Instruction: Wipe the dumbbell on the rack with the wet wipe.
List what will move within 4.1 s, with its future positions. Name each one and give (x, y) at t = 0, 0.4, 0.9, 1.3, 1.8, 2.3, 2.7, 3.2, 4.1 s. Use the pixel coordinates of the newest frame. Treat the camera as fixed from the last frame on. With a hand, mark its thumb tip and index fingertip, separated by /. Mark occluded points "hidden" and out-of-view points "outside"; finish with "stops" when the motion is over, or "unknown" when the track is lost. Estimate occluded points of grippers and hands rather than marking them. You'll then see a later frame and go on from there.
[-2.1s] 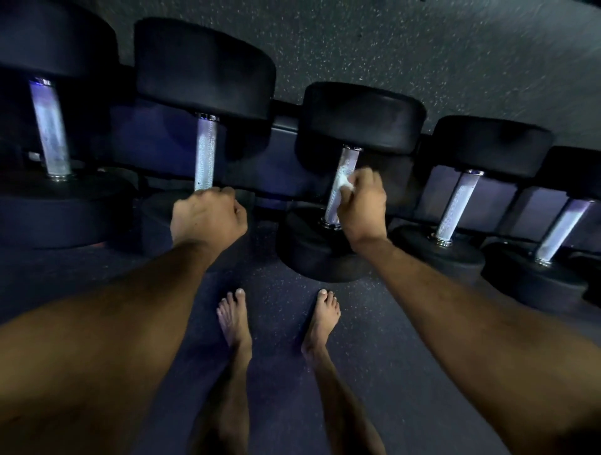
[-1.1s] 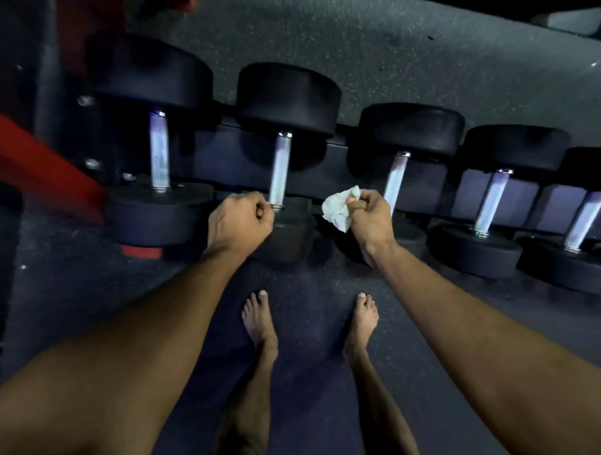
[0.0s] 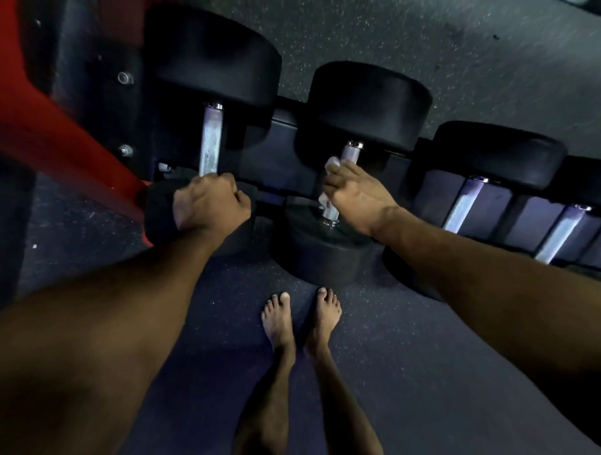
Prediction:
white wet wipe: (330, 178) (323, 199) (328, 189) (325, 199) (330, 188) (333, 187) (327, 208) (335, 206) (346, 201)
right hand: (339, 196)/(339, 196) (334, 221)/(332, 220) (334, 212)/(331, 209) (333, 216)/(332, 218) (335, 203)/(333, 202) (347, 198)/(335, 187) (340, 217)/(334, 207) (347, 211)/(342, 206) (349, 205)/(343, 205)

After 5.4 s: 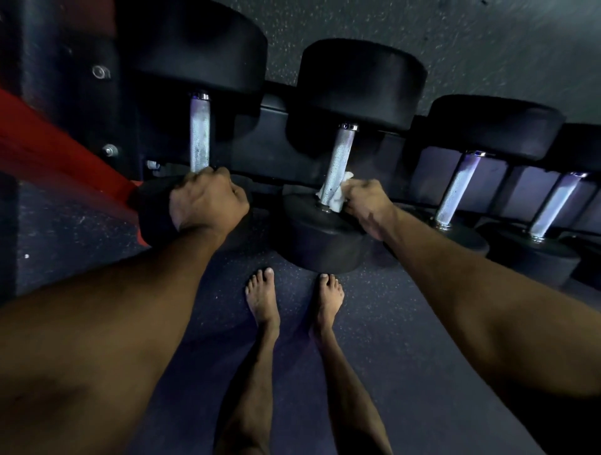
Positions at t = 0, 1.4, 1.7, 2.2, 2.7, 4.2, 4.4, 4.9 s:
white wet wipe: (337, 192) hidden hidden (313, 201) (325, 181) (227, 161) (206, 142) (198, 142)
left hand: (229, 184)/(221, 184) (229, 185)/(220, 185) (230, 186)/(221, 186) (229, 185)/(221, 186) (228, 185)/(219, 186) (151, 195)/(160, 188) (149, 188)/(154, 179) (151, 186)/(157, 177)
right hand: (339, 195)/(330, 201) (321, 172)/(323, 168) (320, 171)/(325, 165) (318, 197)/(323, 199) (346, 194)/(335, 184) (225, 163)/(231, 149) (210, 134)/(208, 130) (205, 160)/(196, 152)

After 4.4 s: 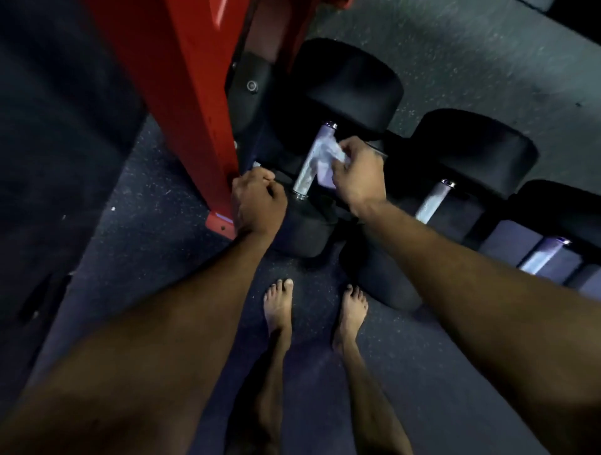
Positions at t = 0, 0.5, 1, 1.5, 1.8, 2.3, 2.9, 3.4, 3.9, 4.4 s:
white wet wipe: (330, 162) (319, 160) (309, 158) (301, 161) (304, 161) (300, 165) (302, 165) (303, 152) (319, 152) (315, 174)
right hand: (336, 157)/(335, 153) (316, 176)/(308, 166) (316, 189)/(307, 178) (304, 191)/(304, 188) (315, 165)/(314, 158) (311, 187)/(303, 179) (305, 177)/(301, 179) (315, 162)/(307, 152) (321, 155)/(323, 150) (316, 164)/(322, 161)

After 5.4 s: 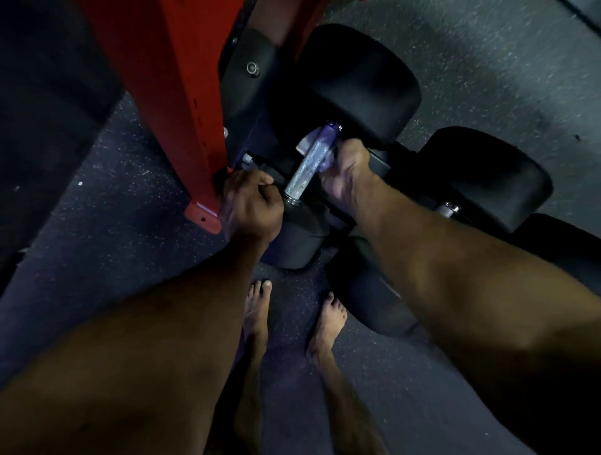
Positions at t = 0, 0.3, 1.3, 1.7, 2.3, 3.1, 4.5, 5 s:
white wet wipe: (313, 147) (301, 175) (312, 150) hidden hidden (303, 163) (311, 187) (377, 157)
left hand: (262, 185)/(271, 183) (262, 185)/(270, 184) (264, 185)/(272, 184) (264, 185)/(272, 183) (263, 183)/(271, 181) (261, 187)/(271, 182) (270, 184)/(273, 183) (372, 164)/(354, 180)
right hand: (331, 153)/(318, 144) (328, 161)/(310, 175) (320, 166)/(310, 148) (303, 162)/(304, 149) (297, 176)/(296, 164) (306, 180)/(304, 174) (318, 190)/(315, 186) (404, 138)/(391, 148)

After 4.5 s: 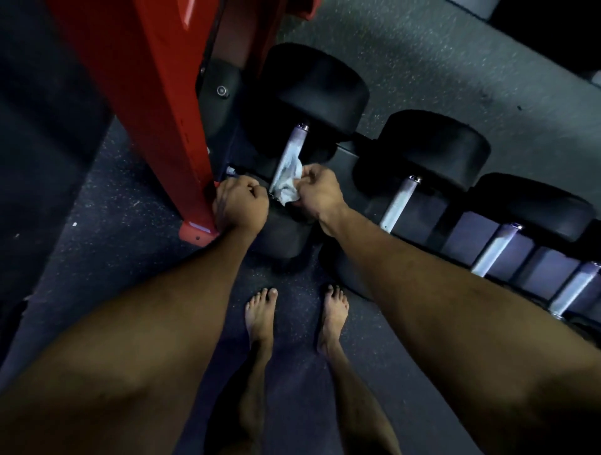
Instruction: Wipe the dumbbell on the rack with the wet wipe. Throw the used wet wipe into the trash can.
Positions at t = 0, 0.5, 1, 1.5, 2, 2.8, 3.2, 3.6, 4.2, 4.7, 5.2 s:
white wet wipe: (289, 182) (332, 138) hidden hidden hidden hidden hidden hidden hidden hidden hidden
left hand: (253, 186)/(257, 186) (330, 144)/(319, 161) unknown
right hand: (296, 183)/(292, 180) (349, 120)/(341, 128) unknown

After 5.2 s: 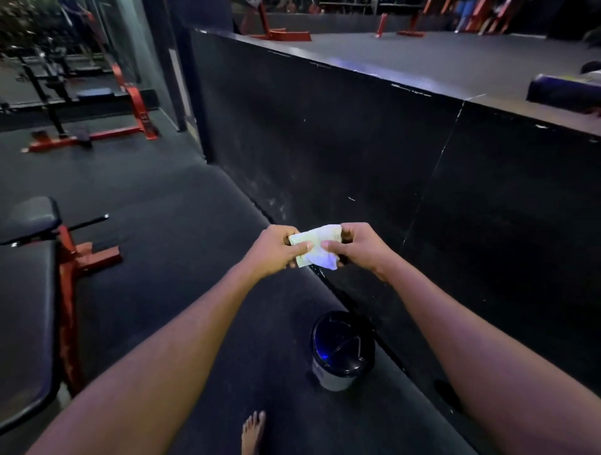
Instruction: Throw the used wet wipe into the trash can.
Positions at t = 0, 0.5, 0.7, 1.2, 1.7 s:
white wet wipe: (316, 247) (318, 208) (322, 209) (340, 219) (342, 238)
left hand: (309, 246)/(303, 252) (310, 207)/(304, 210) (315, 208)/(309, 211) (333, 216)/(328, 219) (336, 236)/(331, 237)
right hand: (325, 246)/(323, 242) (322, 208)/(326, 210) (326, 209)/(329, 210) (343, 219)/(346, 219) (346, 238)/(349, 239)

